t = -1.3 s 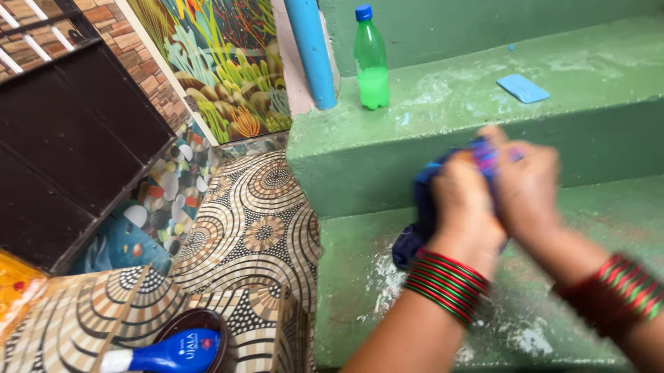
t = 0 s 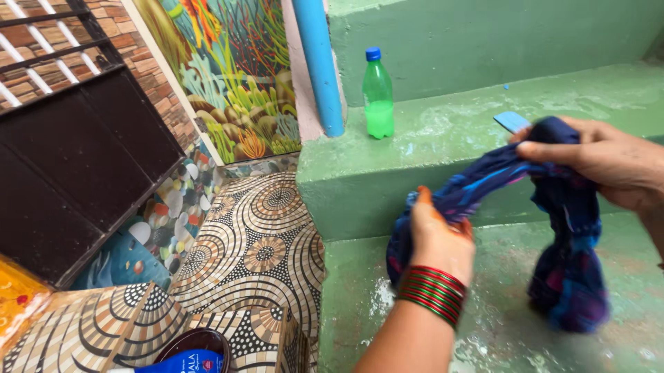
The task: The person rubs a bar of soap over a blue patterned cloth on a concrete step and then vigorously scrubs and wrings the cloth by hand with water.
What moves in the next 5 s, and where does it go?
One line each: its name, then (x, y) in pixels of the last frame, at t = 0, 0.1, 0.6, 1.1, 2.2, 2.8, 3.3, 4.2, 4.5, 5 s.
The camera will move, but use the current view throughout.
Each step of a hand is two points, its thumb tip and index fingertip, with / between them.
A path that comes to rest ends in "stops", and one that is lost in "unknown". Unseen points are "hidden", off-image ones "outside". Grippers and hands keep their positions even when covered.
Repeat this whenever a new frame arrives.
blue patterned cloth: (514, 181) (504, 192) (461, 230) (486, 227) (477, 225) (463, 227) (453, 220) (479, 220) (485, 240) (494, 254)
left hand: (422, 188)/(443, 187) (434, 187)/(462, 187) (452, 201)/(472, 206) (476, 191)/(484, 197) (460, 187)/(469, 200) (450, 184)/(462, 192) (452, 183)/(470, 192) (420, 145)/(446, 145) (376, 197)/(402, 196) (424, 191)/(451, 189)
right hand: (517, 158)/(511, 150) (514, 149)/(513, 163) (455, 204)/(463, 216) (483, 181)/(491, 203) (475, 187)/(475, 196) (465, 199)/(469, 212) (467, 193)/(468, 199) (464, 232)/(458, 212) (459, 231)/(460, 199) (427, 218)/(440, 217)

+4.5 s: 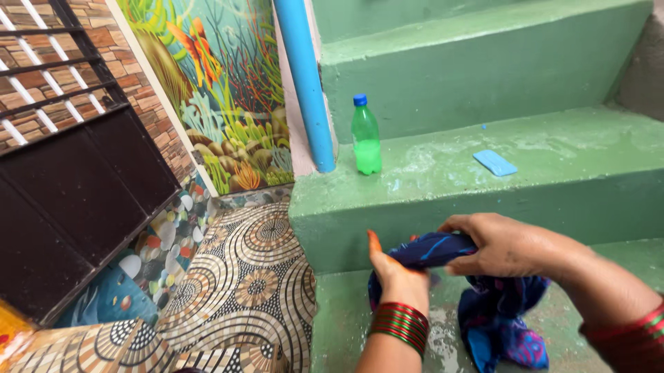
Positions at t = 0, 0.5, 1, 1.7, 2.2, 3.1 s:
blue patterned cloth: (472, 271) (481, 285) (422, 252) (434, 255) (448, 243) (474, 269)
left hand: (367, 229)/(392, 227) (413, 224)/(438, 221) (426, 219)/(440, 218) (439, 214)/(438, 215) (445, 216)/(462, 226) (430, 190)/(429, 211)
right hand: (447, 263)/(447, 231) (416, 250)/(428, 249) (436, 245)/(447, 258) (440, 235)/(449, 252) (455, 222)/(459, 241) (454, 237)/(449, 222)

